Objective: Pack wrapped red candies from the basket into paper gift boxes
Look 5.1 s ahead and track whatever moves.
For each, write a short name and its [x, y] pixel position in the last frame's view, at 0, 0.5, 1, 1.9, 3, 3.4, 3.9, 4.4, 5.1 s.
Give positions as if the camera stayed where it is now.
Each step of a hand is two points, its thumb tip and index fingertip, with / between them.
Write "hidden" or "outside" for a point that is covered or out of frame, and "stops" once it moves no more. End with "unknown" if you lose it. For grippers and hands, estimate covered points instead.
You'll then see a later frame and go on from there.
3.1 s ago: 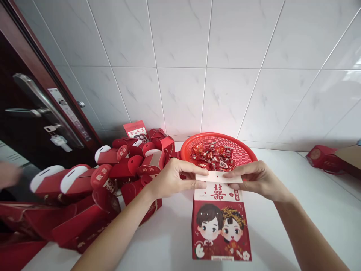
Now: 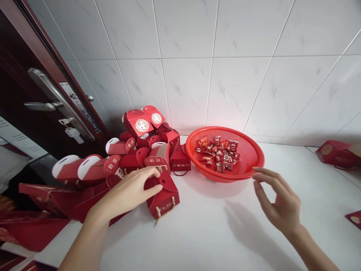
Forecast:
red gift box with rounded flaps and rope handles: [162, 196] [200, 198] [213, 201] [217, 209] [224, 209] [223, 208] [221, 208] [218, 210] [215, 207]
left hand: [161, 184]/[159, 179] [202, 181]/[194, 185] [210, 182]/[208, 189] [219, 217]/[226, 194] [195, 201]/[217, 197] [207, 197]/[219, 188] [236, 227]/[216, 184] [232, 232]/[211, 187] [223, 195]/[215, 186]
right hand: [257, 182]/[253, 180] [216, 209]/[213, 193] [229, 193]/[225, 185] [216, 210]/[224, 213] [248, 213]/[238, 203] [247, 210]/[226, 191] [249, 222]/[230, 196] [244, 223]/[225, 194] [238, 206]/[226, 183]

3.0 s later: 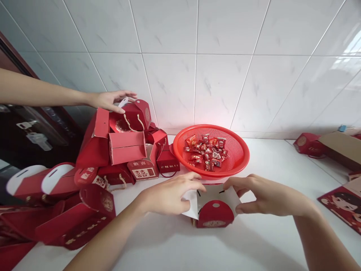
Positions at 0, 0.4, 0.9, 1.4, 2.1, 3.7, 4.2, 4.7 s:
red gift box with rounded flaps and rope handles: [213, 209] [212, 207] [210, 207] [207, 210] [204, 207] [200, 205] stops
left hand: [183, 204]/[206, 196] [195, 198]/[207, 187] [223, 226]/[204, 183] [219, 232]/[200, 187] [210, 195]/[203, 186] [230, 143]/[229, 146] unknown
right hand: [235, 210]/[226, 201] [235, 206]/[214, 190] [237, 218]/[219, 194] [232, 220]/[214, 193] [225, 204]/[214, 182] [215, 168]/[227, 181] stops

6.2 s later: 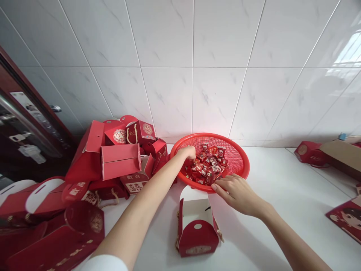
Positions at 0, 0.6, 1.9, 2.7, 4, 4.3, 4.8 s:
red candy packet with flower print: hidden hidden [212, 160] [230, 154] [227, 161] stops
red wrapped candy with gold print: hidden hidden hidden hidden hidden [200, 163] [203, 151]
left hand: [197, 160]/[195, 158] [210, 164]/[213, 159] [211, 164]/[215, 164] [230, 163]/[232, 149] [200, 165]/[200, 164] [196, 173]/[202, 160] [211, 161]/[208, 152]
right hand: [212, 182]/[226, 195] [212, 182]/[225, 195] [211, 184]/[224, 197] [231, 157]/[230, 157] [227, 162]/[232, 162] [227, 162]/[229, 160] [231, 160]/[230, 160]

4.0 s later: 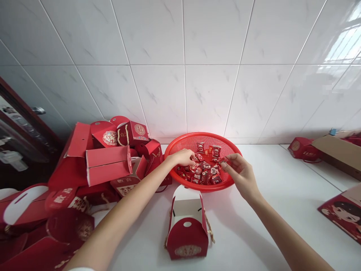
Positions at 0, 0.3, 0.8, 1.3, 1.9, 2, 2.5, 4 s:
red wrapped candy with gold print: hidden [195, 162] [197, 151] [207, 153] [205, 155] [206, 155] [204, 156] hidden
left hand: [195, 165]/[195, 164] [191, 173]/[197, 160] [205, 160]/[202, 151] [218, 161]/[209, 150] [216, 161]/[212, 157] stops
right hand: [221, 161]/[225, 161] [220, 162]/[223, 159] [224, 159]/[224, 159] [214, 167]/[219, 171] [218, 166]/[221, 175] [218, 165]/[222, 174] [216, 167]/[222, 178] [217, 162]/[222, 173]

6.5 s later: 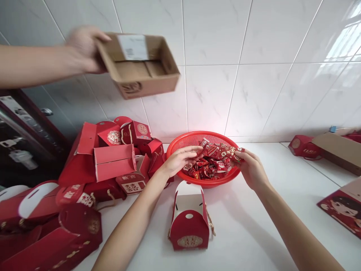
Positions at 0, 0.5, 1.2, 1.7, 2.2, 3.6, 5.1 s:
red candy packet with flower print: [230, 154] [217, 154] [215, 153] [208, 157] [208, 156] [203, 160] [202, 165]
red wrapped candy with gold print: [197, 154] [196, 155] [190, 150] [193, 150] [194, 153] [191, 152] [188, 155]
left hand: [199, 156]/[202, 150] [201, 162]/[202, 148] [195, 154]/[197, 143] [197, 154]/[196, 144] [203, 159]/[202, 148] [202, 151]/[201, 152] [202, 150]/[201, 156]
right hand: [233, 151]/[237, 158] [218, 152]/[223, 157] [216, 154]/[218, 156] [210, 157]/[216, 161] [208, 155]/[216, 159] [212, 149]/[211, 160] [204, 159]/[206, 167]

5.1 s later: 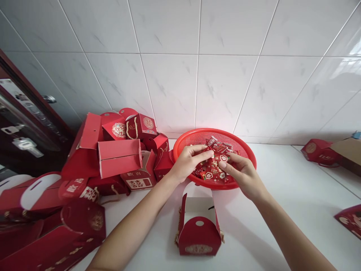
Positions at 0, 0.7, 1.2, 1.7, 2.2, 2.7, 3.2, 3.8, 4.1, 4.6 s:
red candy packet with flower print: [216, 167] [207, 161] [193, 165] [190, 152] [190, 149] [193, 152] [192, 150] [192, 150] [191, 150] [188, 148]
red wrapped candy with gold print: [201, 155] [191, 155] [181, 156] [180, 146] hidden hidden hidden hidden hidden hidden
small red wrapped candy: hidden [223, 165] [232, 163] [233, 155] hidden hidden hidden hidden hidden hidden
left hand: [217, 151]/[214, 157] [213, 167]/[211, 147] [200, 167]/[194, 152] [196, 150]/[195, 139] [195, 142]/[194, 137] [196, 145]/[195, 142] [196, 144]/[194, 141] [195, 144]/[194, 140] [195, 144]/[193, 140] [190, 140]/[187, 139]
right hand: [219, 161]/[219, 169] [225, 165]/[222, 162] [229, 165]/[229, 167] [231, 149]/[232, 154] [212, 161]/[210, 159] [208, 160]/[207, 161] [210, 152]/[212, 152] [202, 170]/[209, 170] [202, 170]/[208, 171] [202, 173]/[206, 174]

